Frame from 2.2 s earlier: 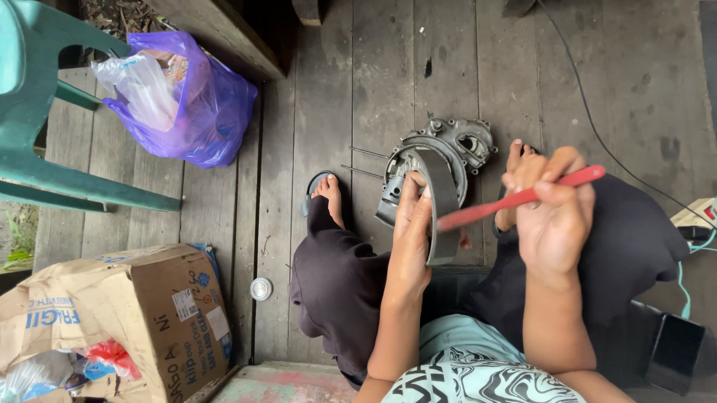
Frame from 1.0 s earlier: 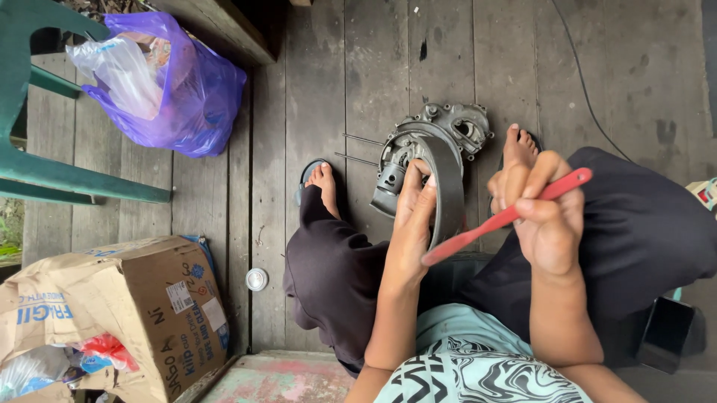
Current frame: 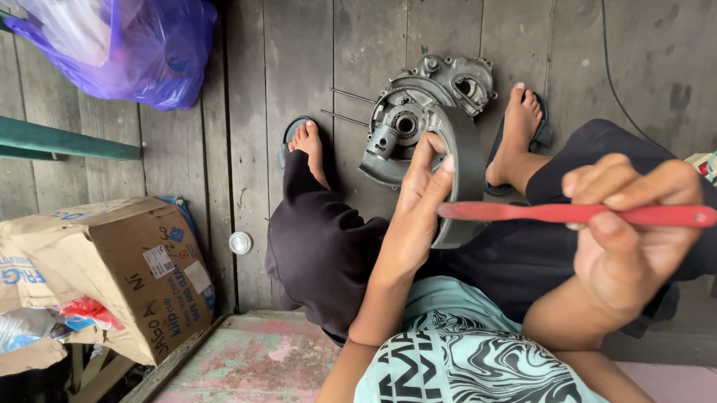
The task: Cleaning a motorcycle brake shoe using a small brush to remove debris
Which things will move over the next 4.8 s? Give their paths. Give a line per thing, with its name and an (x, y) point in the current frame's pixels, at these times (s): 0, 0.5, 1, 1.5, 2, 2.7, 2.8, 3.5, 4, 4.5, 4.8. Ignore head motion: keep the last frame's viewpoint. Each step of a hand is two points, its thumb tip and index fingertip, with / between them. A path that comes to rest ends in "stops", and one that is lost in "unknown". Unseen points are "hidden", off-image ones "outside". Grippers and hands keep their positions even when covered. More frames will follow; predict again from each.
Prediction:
red toothbrush: (575, 214) (561, 199) (563, 201) (563, 200) (560, 197) (555, 216) (566, 195) (570, 191) (541, 212) (559, 196) (567, 182)
curved gray brake shoe: (467, 177) (475, 169) (479, 167) (476, 171) (473, 173) (470, 175) (470, 174) (469, 174) (468, 175) (469, 174) (474, 171)
left hand: (453, 164)/(452, 159) (460, 156)/(459, 154) (465, 157)/(467, 154) (465, 159)/(464, 155) (459, 162)/(461, 158) stops
right hand: (598, 220)/(623, 201) (620, 201)/(608, 192) (621, 204)/(611, 194) (621, 200)/(610, 191) (617, 195)/(608, 187) (614, 202)/(600, 198) (621, 191)/(608, 185) (621, 181)/(610, 179) (594, 190)/(584, 189) (603, 186)/(596, 183) (612, 175)/(604, 172)

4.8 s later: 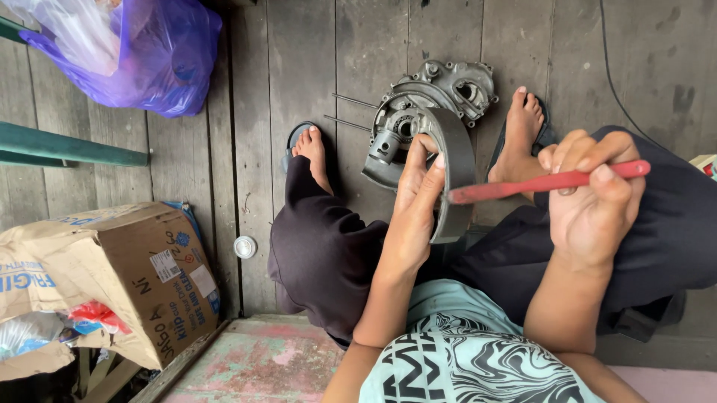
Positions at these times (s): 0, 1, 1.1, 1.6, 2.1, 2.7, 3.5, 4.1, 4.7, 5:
red toothbrush: (549, 182) (541, 190) (529, 202) (539, 191) (535, 194) (543, 179) (549, 182) (530, 219) (503, 213) (497, 227)
curved gray brake shoe: (459, 174) (456, 176) (454, 177) (457, 176) (454, 178) (455, 177) (454, 181) (440, 210) (430, 222) (433, 217)
left hand: (442, 163)/(448, 163) (435, 158)/(448, 167) (433, 157)/(447, 165) (435, 159)/(447, 164) (434, 159)/(446, 166) (433, 158)/(446, 164) (433, 159)/(449, 165) (445, 180)/(462, 170) (430, 191)/(442, 197) (419, 210)/(439, 194)
right hand: (590, 175)/(584, 172) (586, 177)/(575, 178) (572, 189)/(563, 188) (586, 175)/(577, 175) (581, 179)/(571, 179) (593, 170)/(582, 169) (600, 178)/(586, 176) (575, 218)/(563, 213) (541, 213)/(535, 213) (531, 240)/(523, 229)

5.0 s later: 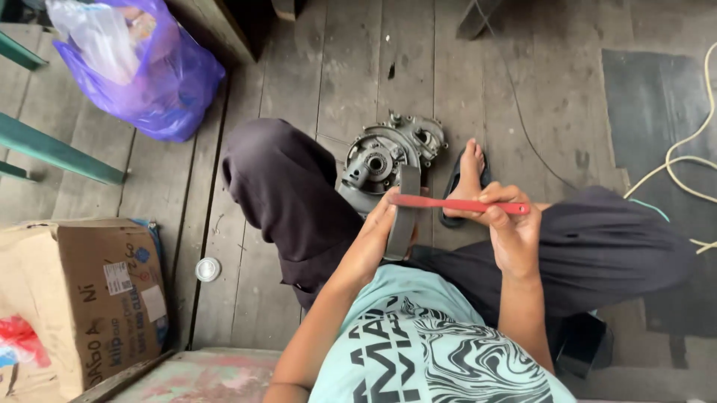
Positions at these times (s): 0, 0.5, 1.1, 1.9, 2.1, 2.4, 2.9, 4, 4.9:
red toothbrush: (459, 205) (462, 248) (455, 251) (472, 238) (499, 213) (496, 228) (504, 210) (502, 223) (486, 241)
curved gray brake shoe: (406, 212) (395, 221) (414, 213) (440, 212) (443, 220) (441, 221) (435, 223) stops
left hand: (395, 204)/(411, 193) (386, 212)/(405, 209) (402, 204)/(419, 194) (431, 196)/(443, 197) (436, 203)/(449, 209) (434, 206)/(447, 214) (428, 203)/(442, 210) (433, 205)/(449, 208) (430, 205)/(446, 205)
right hand: (486, 209)/(479, 208) (498, 256)/(490, 243) (495, 240)/(479, 237) (514, 217)/(498, 226) (538, 212)/(524, 214) (532, 216)/(515, 222) (540, 208)/(524, 214) (539, 211)/(524, 220) (519, 221)/(505, 232)

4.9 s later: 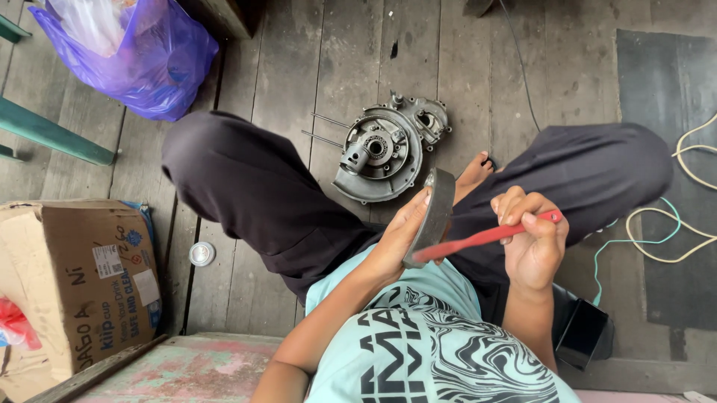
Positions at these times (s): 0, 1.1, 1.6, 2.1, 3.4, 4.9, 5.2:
red toothbrush: (487, 236) (522, 207) (507, 221) (490, 223) (493, 204) (458, 246) (487, 216)
left hand: (430, 197)/(447, 197) (429, 199)/(446, 207) (424, 199)/(445, 204) stops
right hand: (522, 216)/(507, 227) (563, 196)/(543, 205) (546, 209)/(528, 215) (525, 203)/(509, 216) (528, 191)/(512, 202) (492, 215)/(480, 229) (517, 200)/(504, 211)

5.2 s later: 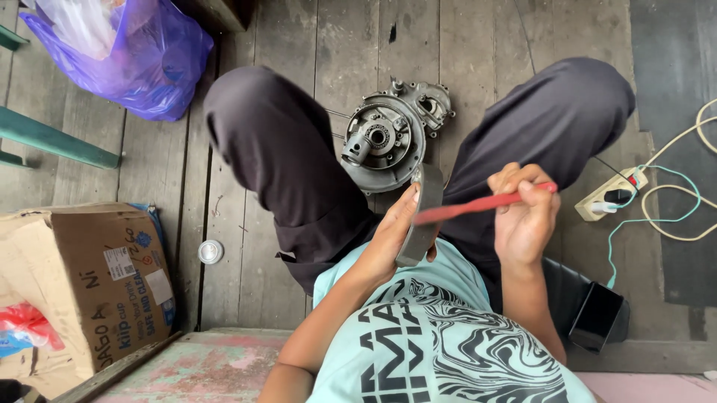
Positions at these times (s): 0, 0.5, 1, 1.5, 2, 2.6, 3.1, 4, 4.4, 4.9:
red toothbrush: (486, 203) (477, 215) (460, 230) (445, 233) (465, 225) (445, 232) (449, 228) (460, 220) (457, 217) (469, 206)
right hand: (517, 185)/(503, 197) (508, 193)/(494, 206) (489, 201)/(477, 216) (474, 206)/(461, 220) (494, 197)/(481, 213) (481, 201)/(468, 217) (485, 198)/(471, 213) (494, 189)/(483, 205) (493, 185)/(482, 199) (504, 184)/(490, 195)

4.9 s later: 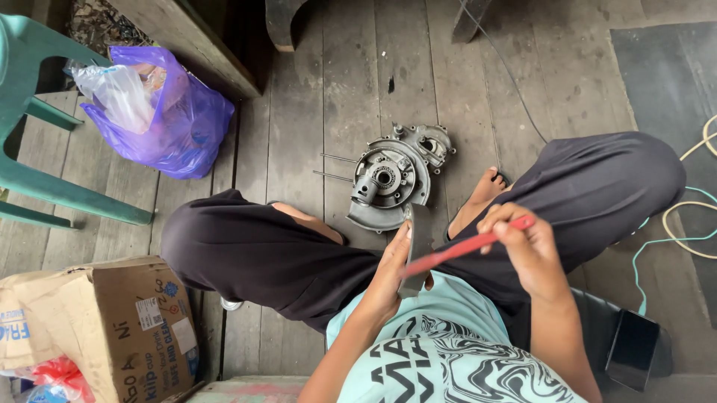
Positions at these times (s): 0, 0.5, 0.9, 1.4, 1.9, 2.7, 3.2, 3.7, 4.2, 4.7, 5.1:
red toothbrush: (468, 245) (469, 226) (478, 239) (478, 278) (495, 243) (475, 274) (465, 283) (502, 249) (463, 292) (494, 262) (490, 249)
curved gray brake shoe: (420, 249) (403, 244) (420, 250) (426, 253) (422, 252) (425, 252) (423, 250) (425, 253) (428, 253) (433, 257) (422, 249)
left hand: (408, 233)/(424, 230) (396, 232)/(419, 219) (414, 243)/(432, 232) (422, 251)/(443, 233) (415, 250)/(435, 238) (417, 244)/(429, 257) (416, 249)/(435, 244) (420, 248)/(438, 245) (421, 243)/(435, 250) (428, 249)/(438, 261) (416, 238)/(427, 251)
right hand: (499, 223)/(487, 233) (496, 231)/(488, 227) (508, 237)/(496, 236) (512, 266)/(501, 260) (530, 242)/(519, 238) (503, 261)/(492, 265) (505, 264)/(492, 264) (532, 243)/(521, 246) (501, 263)/(488, 270) (529, 241)/(513, 256) (527, 228)/(516, 245)

